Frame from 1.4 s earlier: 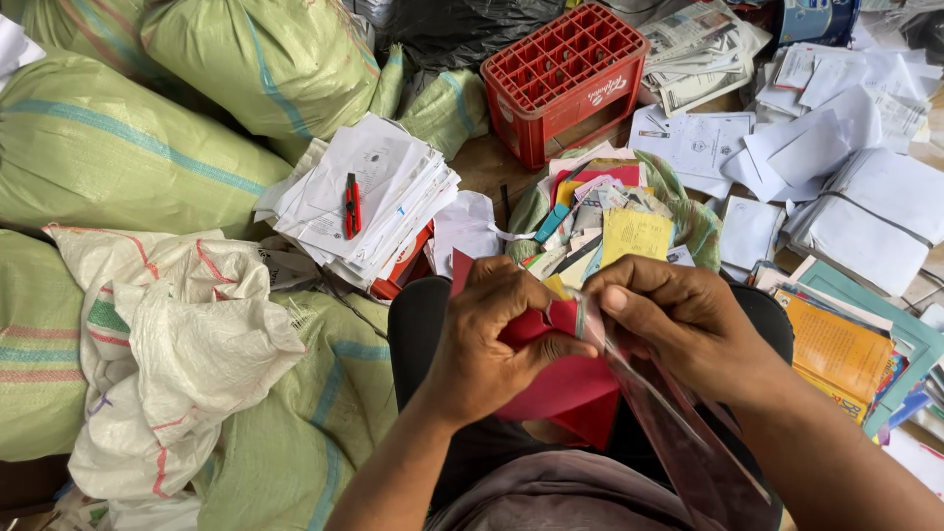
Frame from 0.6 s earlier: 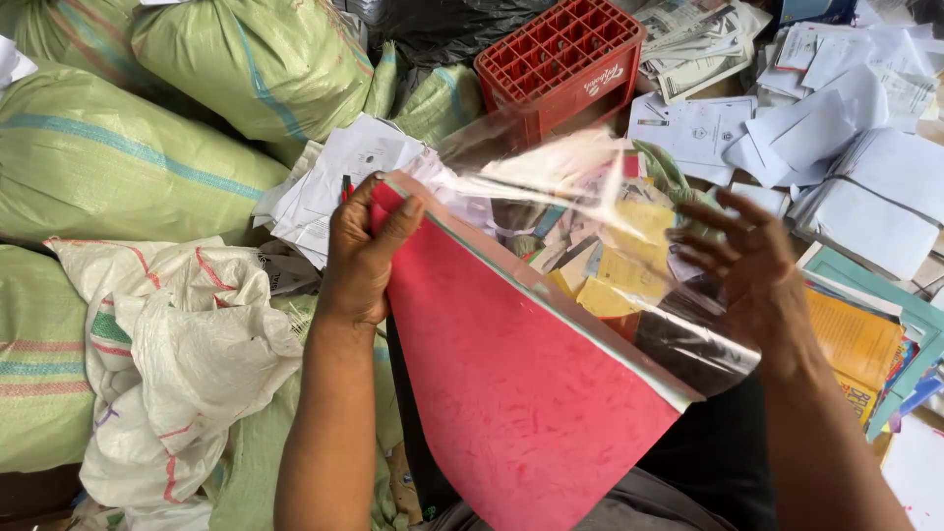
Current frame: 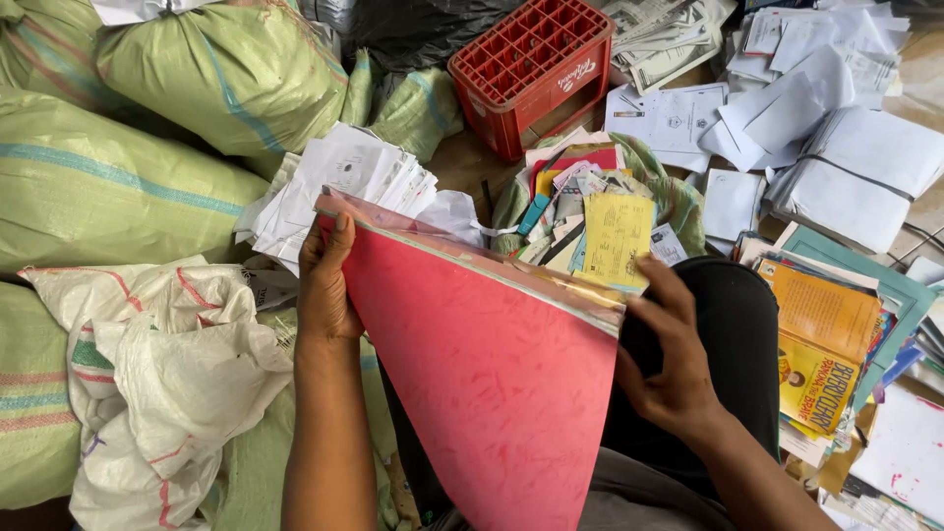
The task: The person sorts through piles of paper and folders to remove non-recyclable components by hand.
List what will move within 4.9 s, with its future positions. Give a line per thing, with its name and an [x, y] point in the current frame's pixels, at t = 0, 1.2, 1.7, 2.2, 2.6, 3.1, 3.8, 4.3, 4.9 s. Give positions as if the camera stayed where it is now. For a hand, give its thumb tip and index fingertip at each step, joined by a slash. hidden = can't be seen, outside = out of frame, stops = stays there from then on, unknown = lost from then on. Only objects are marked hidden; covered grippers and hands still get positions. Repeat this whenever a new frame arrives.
pink textured card cover: [487, 369] [527, 416] stops
clear plastic cover with black binding tape: [509, 265] [719, 273] [591, 352] [581, 344] [571, 338] [587, 304] [578, 332] [578, 332] [631, 257]
left hand: [342, 219]/[343, 204] [545, 342]/[557, 325] [542, 342]/[543, 340] [541, 334]/[543, 336] [536, 327]/[540, 330] [536, 327]/[537, 329] [547, 343]/[548, 331] [544, 332]/[547, 330] [541, 332]/[545, 327]
right hand: [609, 343]/[630, 297] [580, 328]/[584, 319] [586, 322]/[584, 317] [568, 316]/[577, 315] [567, 314]/[567, 304] [555, 312]/[558, 323] [562, 307]/[566, 301] [576, 305]/[566, 305] [561, 316]/[569, 287]

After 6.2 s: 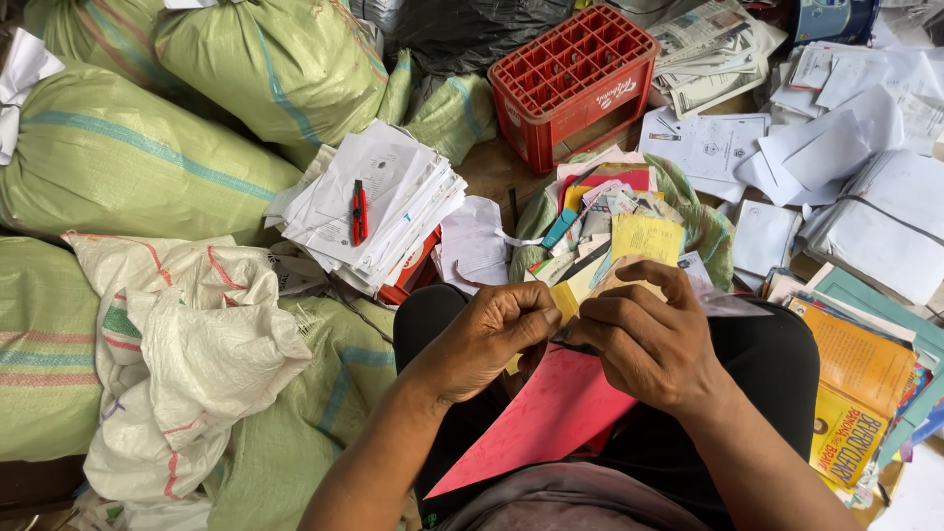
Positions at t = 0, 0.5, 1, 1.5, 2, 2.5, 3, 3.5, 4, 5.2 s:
pink textured card cover: [543, 413] [543, 411] [533, 406] [513, 411] [516, 386] [485, 397] [459, 406] [464, 398] [457, 397] [410, 348]
clear plastic cover with black binding tape: [693, 299] [650, 272] [622, 277] [626, 294] [626, 274] [592, 356] [574, 371] [575, 371] [570, 358] [516, 342]
left hand: [554, 315]/[548, 337] [552, 318]/[547, 335] [537, 338]/[533, 348] [509, 324]/[504, 336] [488, 307]/[497, 314] [488, 274]/[485, 283] [488, 263]/[476, 272] [495, 256]/[480, 267] [488, 248]/[473, 266] [363, 215]/[357, 233]
right hand: [583, 324]/[575, 328] [571, 333]/[570, 320] [568, 350]/[558, 345] [538, 334]/[525, 323] [525, 328]/[504, 314] [520, 311]/[514, 303] [514, 302]/[522, 303] [511, 301]/[525, 278] [527, 304]/[499, 280] [576, 416]/[548, 385]

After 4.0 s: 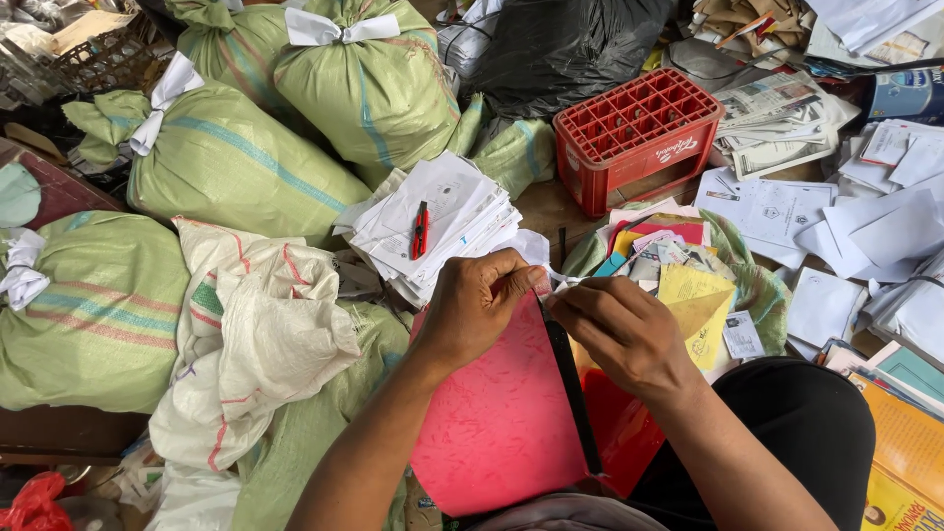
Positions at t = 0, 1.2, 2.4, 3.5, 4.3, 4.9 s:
pink textured card cover: [499, 406] [452, 362] [451, 362] [465, 376] [476, 379] [476, 379]
clear plastic cover with black binding tape: [612, 383] [542, 363] [558, 315] [728, 366] [323, 316] outside
left hand: [544, 272]/[528, 287] [428, 233]/[420, 249] [520, 373]/[518, 329] [531, 394]/[514, 336] [237, 390]/[240, 373] outside
right hand: [575, 328]/[552, 301] [610, 448]/[586, 412] [615, 296]/[615, 276] [878, 346]/[867, 358] [595, 320]/[601, 264] [569, 359]/[578, 310]

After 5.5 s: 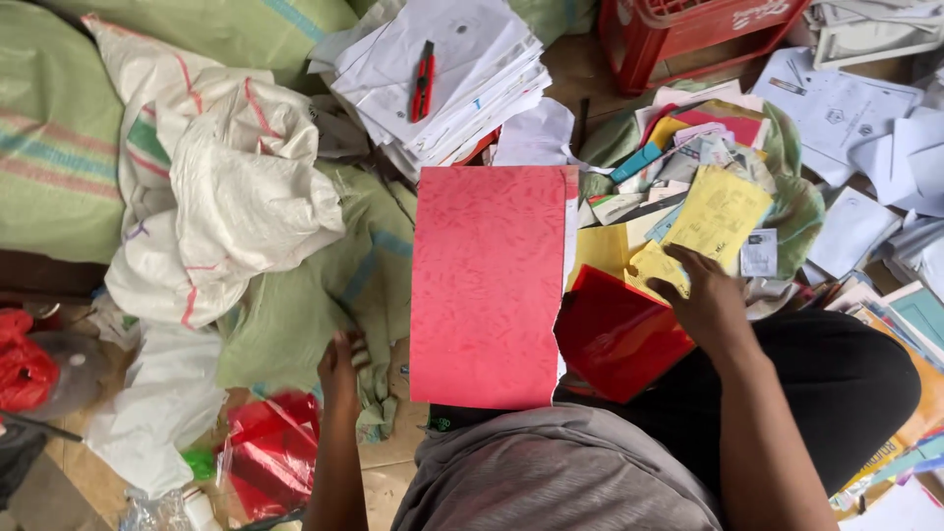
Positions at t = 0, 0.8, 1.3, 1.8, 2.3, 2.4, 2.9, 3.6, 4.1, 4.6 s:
pink textured card cover: [490, 285] [510, 285] [529, 319] [549, 317] [569, 326] [574, 327] [578, 330] [617, 331] [575, 302] [481, 254]
left hand: [336, 337]/[356, 334] [464, 274]/[422, 215] [554, 193]/[545, 180] [583, 210]/[578, 203] [610, 243]/[597, 239] [612, 244]/[599, 241] [625, 261]/[615, 252] [608, 224]/[597, 223] [544, 157]/[541, 168] [424, 115]/[420, 116]
right hand: [647, 286]/[666, 250] [585, 215]/[599, 179] [572, 215]/[576, 195] [593, 214]/[600, 197] [618, 254]/[623, 235] [623, 253]/[625, 235] [627, 269]/[626, 251] [642, 253]/[654, 247] [662, 289]/[680, 284] [829, 374]/[819, 379]

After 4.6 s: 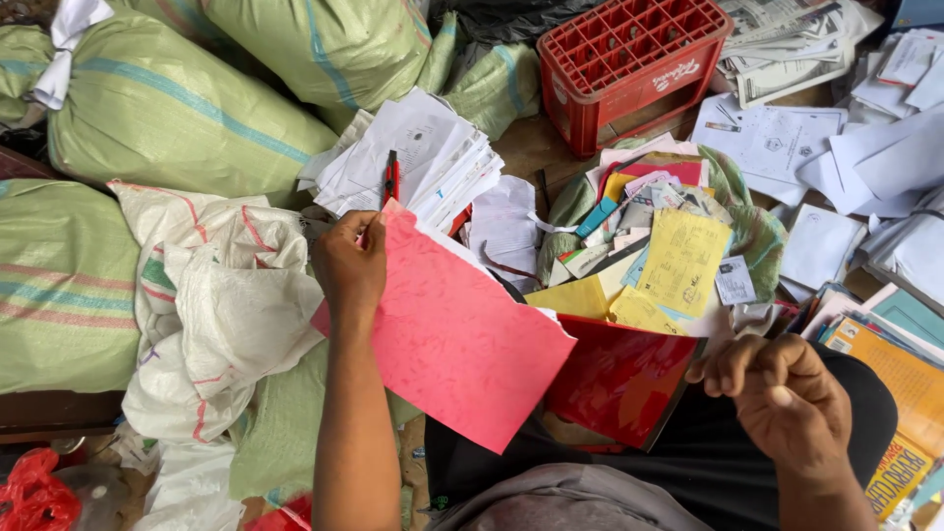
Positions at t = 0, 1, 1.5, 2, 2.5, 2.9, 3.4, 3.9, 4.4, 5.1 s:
red translucent plastic sheet: [619, 379] [619, 379] [619, 379] [622, 327] [658, 287] [656, 276] [602, 239] [534, 255] [487, 319] [439, 353]
plain red card cover: [624, 381] [624, 381] [624, 381] [620, 329] [662, 293] [662, 288] [623, 254] [560, 266] [543, 314] hidden
black binding tape strip: [676, 395] [676, 395] [693, 367] [698, 359] [756, 376] [784, 415] [708, 377] [715, 349] [689, 346] hidden
left hand: [381, 219]/[379, 220] [546, 364]/[553, 360] [250, 430]/[252, 421] [285, 522]/[252, 514] [296, 469]/[249, 490] [429, 314]/[391, 267] [530, 260]/[536, 255] [468, 324]/[470, 309] [427, 381]/[417, 354] [385, 353]/[372, 332]
right hand: [770, 390]/[765, 395] [558, 358]/[554, 339] [660, 335]/[680, 296] [703, 295]/[705, 270] [791, 300]/[795, 279] [846, 314]/[854, 292] [780, 303]/[781, 268] [719, 292]/[752, 279] [698, 273]/[715, 271] unknown

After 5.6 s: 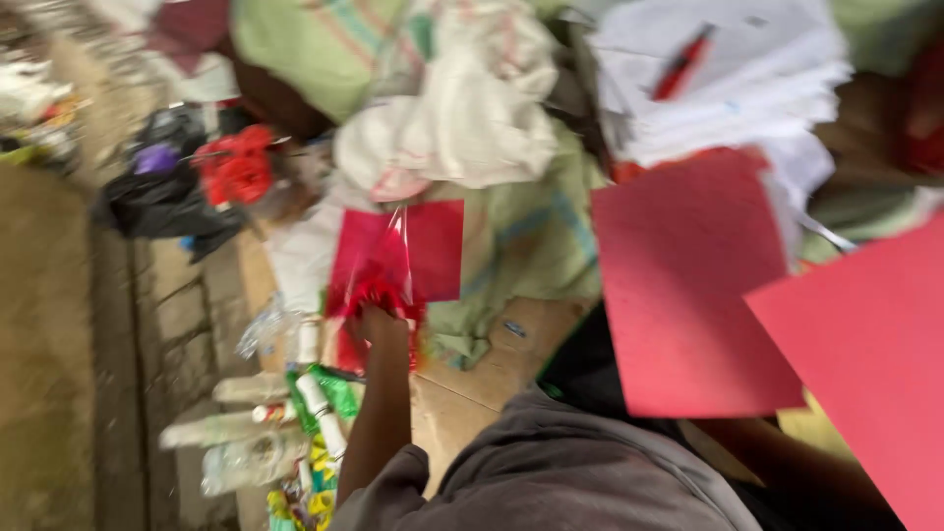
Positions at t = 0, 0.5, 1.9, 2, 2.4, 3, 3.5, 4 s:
red translucent plastic sheet: [398, 258] [384, 301] [408, 348] stops
plain red card cover: hidden hidden [670, 419] [669, 420] [652, 408] [636, 367] [630, 344] [623, 297]
black binding tape strip: hidden hidden [816, 447] [814, 448] [812, 429] [809, 439] outside hidden
left hand: [347, 300]/[341, 296] [336, 349]/[332, 373] [815, 331]/[774, 331] [818, 331]/[768, 327] [806, 312]/[778, 309] [745, 252]/[742, 251] [730, 215]/[705, 218] [655, 132]/[644, 155]

